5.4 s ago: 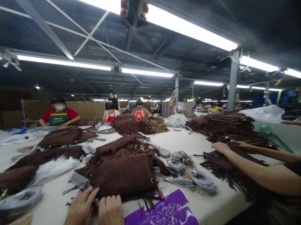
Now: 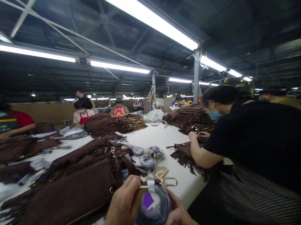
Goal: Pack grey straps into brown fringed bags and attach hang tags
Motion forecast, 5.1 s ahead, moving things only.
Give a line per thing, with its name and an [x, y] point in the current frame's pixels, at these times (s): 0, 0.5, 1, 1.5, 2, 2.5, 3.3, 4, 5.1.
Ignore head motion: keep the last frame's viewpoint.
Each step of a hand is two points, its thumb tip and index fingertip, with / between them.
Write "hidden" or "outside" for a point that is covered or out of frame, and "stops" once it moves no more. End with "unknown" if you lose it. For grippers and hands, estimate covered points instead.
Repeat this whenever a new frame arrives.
brown fringed bag: [71, 197] [71, 197] [78, 199] [76, 201] [71, 203] [70, 200] [68, 199] [64, 199] [79, 191]
coiled grey strap: [154, 205] outside outside outside outside outside outside outside outside
left hand: [142, 188]/[143, 198] outside [62, 198]/[60, 208] [66, 192]/[66, 200] [63, 190]/[62, 198] [63, 189]/[58, 200] [55, 192]/[55, 193] outside outside/[42, 219]

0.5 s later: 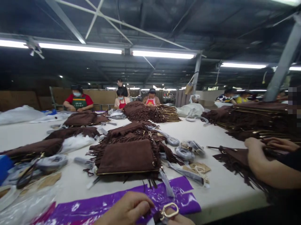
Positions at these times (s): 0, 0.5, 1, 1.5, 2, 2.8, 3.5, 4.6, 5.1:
brown fringed bag: [128, 158] [131, 158] [128, 159] [125, 158] [124, 157] [125, 155] [126, 154] [134, 152] [135, 153]
coiled grey strap: [164, 193] [129, 199] [125, 190] [125, 190] [125, 190] [125, 190] [125, 187] [108, 161] [107, 162]
left hand: [149, 204]/[157, 208] [123, 153]/[122, 159] [123, 151]/[122, 156] [121, 149]/[120, 154] [121, 148]/[118, 154] [117, 149]/[117, 149] [118, 187]/[121, 180] [112, 166]/[114, 161] [113, 168]/[116, 163]

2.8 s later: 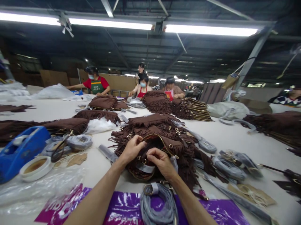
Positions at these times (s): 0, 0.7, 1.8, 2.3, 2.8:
brown fringed bag: [155, 153] [159, 153] [170, 155] [169, 155] [167, 155]
coiled grey strap: [158, 205] [157, 196] [136, 157] [134, 158] [137, 160]
left hand: [144, 142]/[143, 142] [146, 191]/[149, 183] [139, 162]/[141, 157] [139, 165]/[142, 160] [143, 161]/[146, 163]
right hand: [148, 155]/[150, 159] [151, 159]/[152, 161] [150, 164]/[149, 168] [150, 164]/[150, 168] [148, 165]/[147, 167]

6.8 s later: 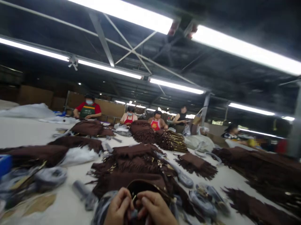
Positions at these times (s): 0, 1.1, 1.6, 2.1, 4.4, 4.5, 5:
brown fringed bag: [136, 189] [142, 195] [144, 196] [142, 196] [142, 213] [142, 216] [143, 216]
coiled grey strap: [107, 209] [108, 215] [109, 215] [108, 216] hidden hidden hidden
left hand: [132, 197]/[129, 207] [134, 198]/[132, 199] [136, 201]/[132, 202] [133, 204]/[131, 206] outside outside outside
right hand: [139, 201]/[134, 202] [136, 198]/[134, 201] [135, 202]/[132, 206] [133, 204]/[132, 212] unknown

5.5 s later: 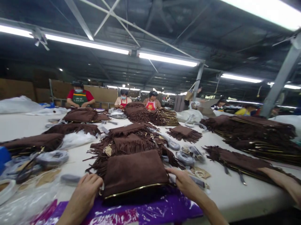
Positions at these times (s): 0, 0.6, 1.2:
left hand: [95, 186]/[101, 189] [96, 181]/[99, 186] [95, 177]/[100, 180]
right hand: [176, 178]/[163, 168] [179, 192]/[171, 187] [169, 175]/[170, 175]

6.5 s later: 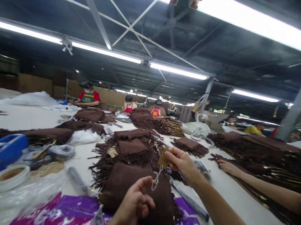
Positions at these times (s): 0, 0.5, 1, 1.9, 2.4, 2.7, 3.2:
brown paper hang tag with string: [164, 159] [159, 165] [163, 168] [166, 169] [147, 187] [133, 200] outside
left hand: [145, 200]/[152, 179] [150, 192]/[148, 186] [142, 208]/[147, 206] [140, 200]/[133, 199] unknown
right hand: [165, 152]/[168, 157] [159, 158]/[162, 165] [163, 161]/[166, 168] [166, 164]/[168, 169] unknown

